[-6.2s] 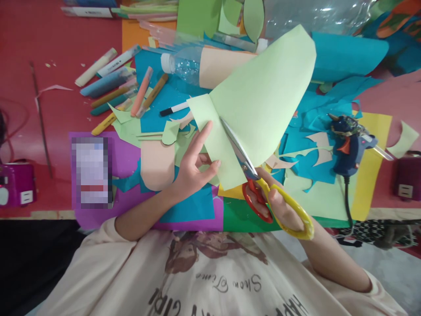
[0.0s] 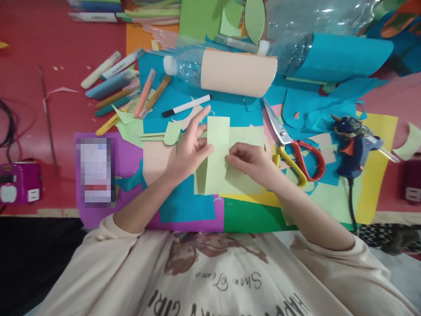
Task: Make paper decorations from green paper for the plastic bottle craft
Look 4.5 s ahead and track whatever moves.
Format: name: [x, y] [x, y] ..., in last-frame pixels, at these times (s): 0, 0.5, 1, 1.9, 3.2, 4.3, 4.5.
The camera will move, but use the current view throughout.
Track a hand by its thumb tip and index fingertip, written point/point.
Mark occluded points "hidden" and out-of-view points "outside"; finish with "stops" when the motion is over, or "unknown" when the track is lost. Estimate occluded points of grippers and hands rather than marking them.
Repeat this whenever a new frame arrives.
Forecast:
light green paper strip: [217, 155] [216, 138] [203, 140] [202, 136] [207, 154] [191, 156] [193, 157]
plastic bottle wrapped in peach paper: [224, 71] [224, 71] [227, 68] [282, 142] [265, 162] [251, 160] [252, 161]
left hand: [221, 146]/[216, 113] [216, 144]/[204, 113] [201, 134]/[198, 116] [207, 140]/[199, 113] [211, 165]/[214, 136] [217, 174]/[211, 145] [218, 177]/[212, 147]
right hand: [224, 156]/[233, 162] [245, 104]/[250, 101] [252, 94]/[256, 59] [269, 157]/[278, 129] [255, 174]/[256, 148] [240, 173]/[243, 148] [236, 173]/[236, 143]

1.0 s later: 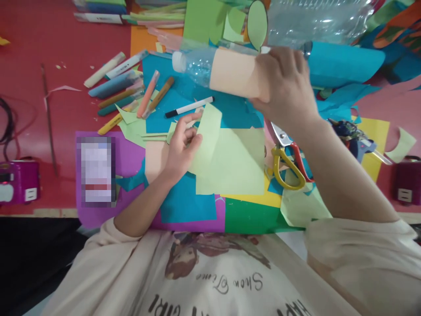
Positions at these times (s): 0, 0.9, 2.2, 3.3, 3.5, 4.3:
light green paper strip: [207, 140] [205, 137] [210, 154] [194, 156] stops
plastic bottle wrapped in peach paper: [232, 71] [283, 144] [268, 162] [255, 160] stops
left hand: [205, 135]/[201, 117] [211, 140]/[203, 114] [214, 165]/[218, 137] [220, 174]/[214, 146] stops
right hand: [254, 96]/[258, 63] [270, 157]/[280, 131] [257, 175]/[258, 149] [243, 173]/[245, 148] [239, 173]/[239, 143] [223, 177]/[232, 136]

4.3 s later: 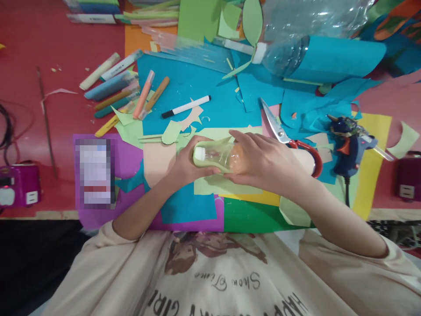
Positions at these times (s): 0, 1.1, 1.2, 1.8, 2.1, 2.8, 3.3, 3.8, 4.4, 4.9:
light green paper strip: [195, 156] [193, 161] stops
plastic bottle wrapped in peach paper: [252, 159] [252, 160] [252, 160] [257, 161] stops
left hand: [220, 175]/[212, 145] [219, 174]/[218, 147] [219, 174]/[219, 147] [217, 173]/[222, 151] [217, 174]/[222, 151] [222, 174]/[222, 145] [222, 175]/[222, 146] [221, 176]/[223, 147] stops
right hand: [220, 178]/[229, 136] [221, 171]/[227, 142] [220, 172]/[227, 142] [230, 174]/[231, 139] [236, 176]/[236, 143] [226, 176]/[229, 140] [224, 174]/[228, 144] [224, 175]/[229, 142] [222, 175]/[229, 148] [223, 173]/[227, 147]

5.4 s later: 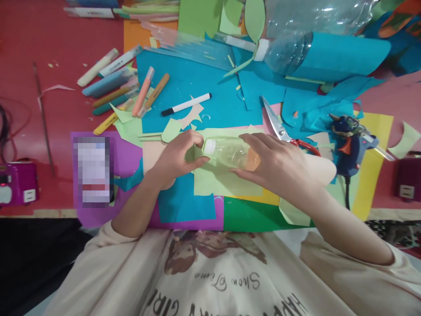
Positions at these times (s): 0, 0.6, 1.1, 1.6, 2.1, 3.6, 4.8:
light green paper strip: [203, 147] [205, 145] [205, 145] [205, 146] [205, 145] [205, 167] [204, 158]
plastic bottle wrapped in peach paper: [266, 160] [266, 157] [266, 158] [267, 158] [266, 157] [268, 172] [268, 168]
left hand: [209, 159]/[203, 148] [204, 153]/[204, 154] [202, 151]/[203, 156] [209, 152]/[202, 150] [206, 152]/[202, 153] [209, 156]/[208, 157] [207, 146]/[209, 147]
right hand: [234, 164]/[239, 141] [232, 164]/[240, 139] [233, 163]/[239, 139] [232, 163]/[239, 139] [232, 164]/[240, 140] [233, 183]/[239, 155] [236, 177]/[242, 149]

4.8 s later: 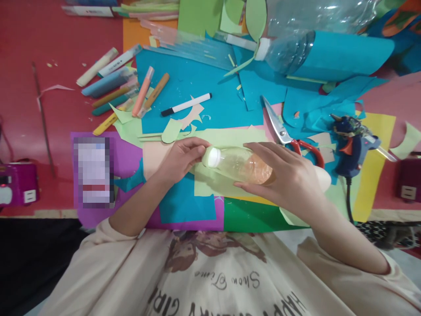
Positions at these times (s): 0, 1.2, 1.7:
plastic bottle wrapped in peach paper: [268, 169] [275, 163] [272, 162]
left hand: [208, 147]/[209, 148] [208, 146]/[202, 150] [211, 147]/[201, 153]
right hand: [237, 178]/[243, 150] [241, 166]/[244, 142] [237, 165]/[241, 141]

